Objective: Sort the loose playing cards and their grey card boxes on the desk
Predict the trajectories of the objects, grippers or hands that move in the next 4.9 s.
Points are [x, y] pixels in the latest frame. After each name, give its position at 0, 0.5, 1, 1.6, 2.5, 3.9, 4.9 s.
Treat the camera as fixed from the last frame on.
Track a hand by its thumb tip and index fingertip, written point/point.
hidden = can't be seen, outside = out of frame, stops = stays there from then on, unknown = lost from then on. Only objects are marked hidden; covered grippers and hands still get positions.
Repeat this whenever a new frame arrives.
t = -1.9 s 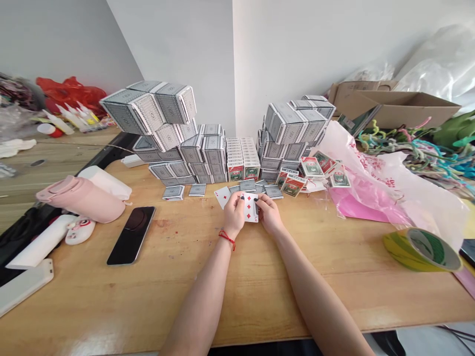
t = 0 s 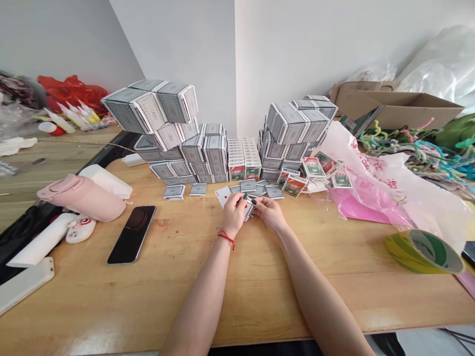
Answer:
left hand: [246, 198]/[248, 203] [247, 197]/[247, 201] [247, 201]/[245, 207] [249, 198]/[247, 203] [245, 197]/[244, 207] [246, 198]/[243, 200] [238, 194]/[243, 192]

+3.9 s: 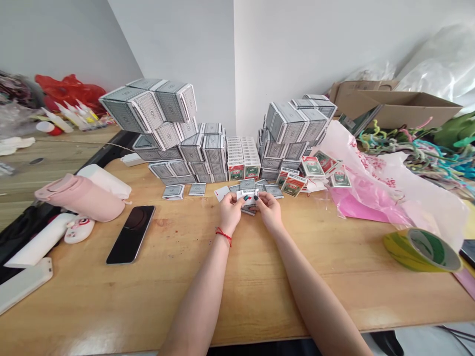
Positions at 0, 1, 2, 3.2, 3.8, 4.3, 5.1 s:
right hand: [256, 197]/[256, 195] [254, 198]/[253, 201] [254, 203]/[254, 199] [252, 202]/[254, 202] [257, 200]/[257, 201] [252, 203]/[252, 202] [250, 202]/[252, 208]

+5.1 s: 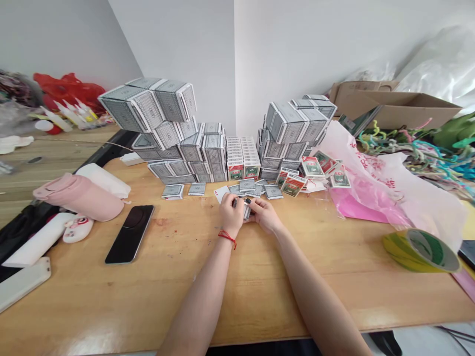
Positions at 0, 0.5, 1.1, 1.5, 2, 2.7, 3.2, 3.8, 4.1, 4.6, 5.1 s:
left hand: [239, 199]/[240, 204] [244, 196]/[244, 199] [243, 196]/[245, 201] [244, 198]/[244, 203] [246, 200]/[246, 206] [247, 198]/[246, 202] [245, 195]/[243, 203] [250, 202]/[246, 205] [248, 200]/[247, 203] [248, 200]/[245, 206] [243, 195]/[242, 200]

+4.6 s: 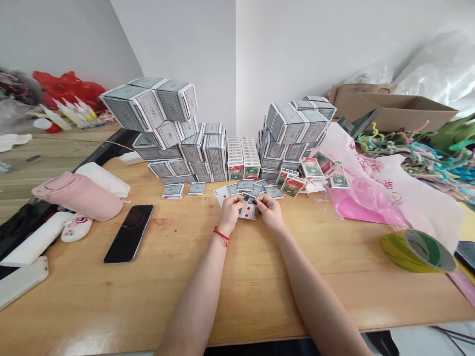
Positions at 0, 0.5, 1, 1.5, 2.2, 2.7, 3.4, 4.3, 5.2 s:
folded red diamond playing cards with grey backs: [248, 208] [246, 204] [248, 201] [249, 201] [249, 201] [249, 202] [251, 195] [257, 198] [253, 200]
left hand: [248, 200]/[245, 206] [243, 195]/[242, 200] [244, 199]/[243, 189] [242, 200]/[247, 189] [241, 199]/[248, 192] [239, 199]/[247, 191] [232, 195]/[233, 187] [259, 210]/[255, 206] [255, 211]/[254, 191]
right hand: [254, 200]/[256, 205] [248, 203]/[252, 203] [252, 200]/[252, 206] [250, 201]/[253, 210] [254, 197]/[250, 200] [254, 197]/[251, 200] [269, 192]/[263, 194] [265, 194]/[265, 200] [259, 195]/[262, 200]

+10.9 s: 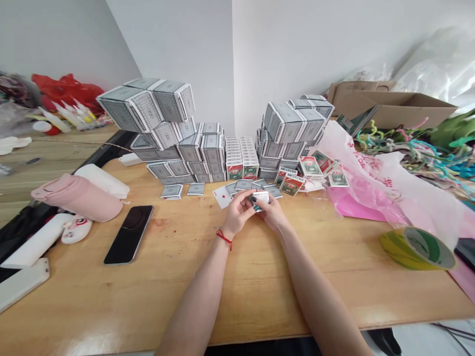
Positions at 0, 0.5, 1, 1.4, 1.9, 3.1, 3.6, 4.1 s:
folded red diamond playing cards with grey backs: [259, 200] [256, 201] [257, 200] [259, 199] [256, 194] [251, 196] [248, 198] [248, 199]
left hand: [258, 207]/[257, 193] [247, 196]/[248, 194] [247, 196]/[244, 192] [249, 197]/[250, 196] [250, 201]/[253, 193] [249, 208]/[252, 189] stops
right hand: [256, 200]/[257, 193] [249, 213]/[250, 194] [250, 209]/[255, 189] [254, 203]/[258, 187] [257, 198]/[263, 184] [258, 196]/[253, 191] [255, 197]/[250, 194] [254, 197]/[249, 195]

